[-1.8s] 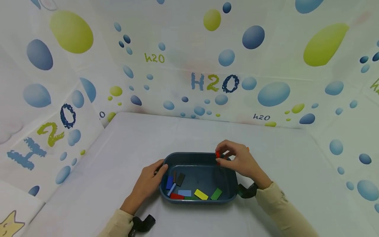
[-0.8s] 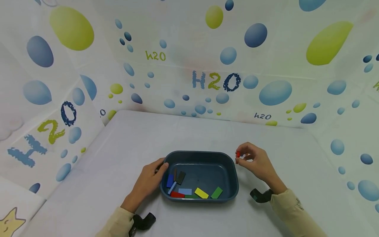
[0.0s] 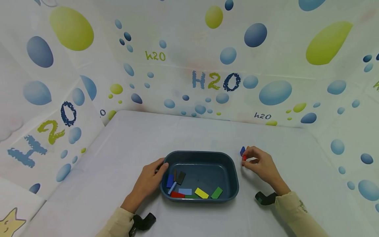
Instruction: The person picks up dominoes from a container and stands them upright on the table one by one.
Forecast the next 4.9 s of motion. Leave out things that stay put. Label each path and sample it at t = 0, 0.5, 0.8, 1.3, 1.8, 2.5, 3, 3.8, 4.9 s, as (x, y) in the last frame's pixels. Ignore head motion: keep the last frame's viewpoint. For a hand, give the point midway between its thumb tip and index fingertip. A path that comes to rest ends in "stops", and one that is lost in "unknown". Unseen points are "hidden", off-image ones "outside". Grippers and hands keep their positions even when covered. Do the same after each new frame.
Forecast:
right hand: (238, 159) (239, 159) (239, 159) (239, 159) (240, 157) (234, 142) (217, 141) (190, 155) (190, 185)

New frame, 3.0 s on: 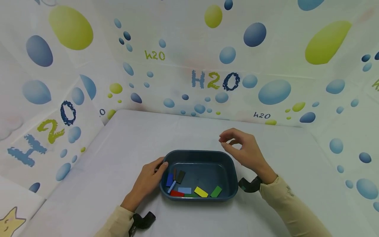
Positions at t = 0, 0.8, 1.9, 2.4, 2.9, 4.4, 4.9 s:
yellow domino: (201, 192) (201, 192) (201, 192) (199, 192) (198, 185) (195, 177) (197, 169)
right hand: (216, 140) (190, 155) (190, 184) (192, 189) (191, 186) (190, 179) (193, 171)

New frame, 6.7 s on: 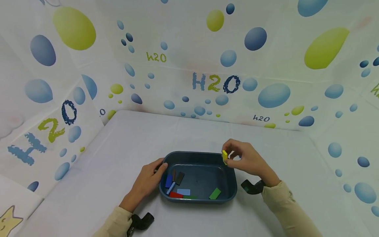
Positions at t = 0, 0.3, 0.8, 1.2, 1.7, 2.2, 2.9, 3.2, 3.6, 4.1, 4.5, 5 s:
yellow domino: (224, 157) (234, 155) (247, 152) (254, 153) (252, 156) (249, 159) (248, 160) stops
right hand: (219, 157) (228, 156) (241, 152) (248, 152) (245, 156) (244, 159) (243, 161) (242, 161) (245, 161) (241, 152) (214, 145) (183, 162)

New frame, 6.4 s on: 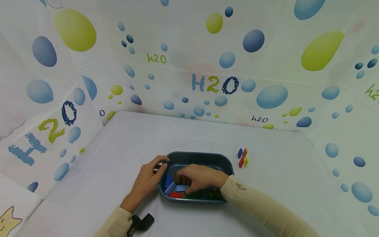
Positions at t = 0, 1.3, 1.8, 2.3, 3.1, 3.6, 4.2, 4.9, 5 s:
light blue domino: (182, 188) (184, 187) (182, 177) (184, 164) (201, 153) (216, 147) (233, 143) (246, 140) (247, 141)
right hand: (176, 189) (181, 189) (176, 180) (178, 167) (195, 156) (209, 150) (227, 145) (239, 141) (241, 142)

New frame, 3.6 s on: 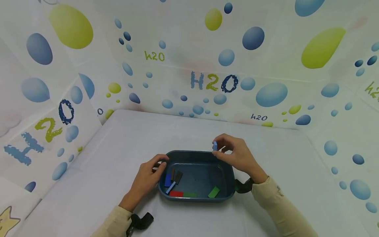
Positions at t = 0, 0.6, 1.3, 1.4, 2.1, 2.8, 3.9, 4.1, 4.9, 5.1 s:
light blue domino: (215, 146) (232, 142) (244, 139) (246, 140) (253, 145) (251, 150) stops
right hand: (208, 149) (226, 144) (238, 140) (240, 141) (247, 145) (245, 150) (246, 151) (250, 147) (210, 167) (205, 176)

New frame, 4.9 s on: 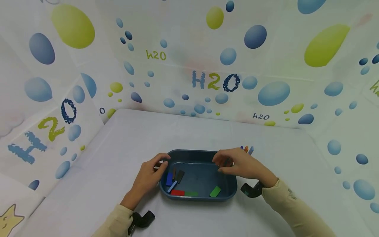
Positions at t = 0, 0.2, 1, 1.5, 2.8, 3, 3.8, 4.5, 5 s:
green domino: (216, 192) (216, 192) (215, 191) (208, 187) (229, 158) (233, 157) (247, 152) (253, 151) (255, 153)
right hand: (211, 166) (206, 176) (208, 193) (203, 189) (224, 160) (228, 159) (242, 152) (247, 151) (250, 153)

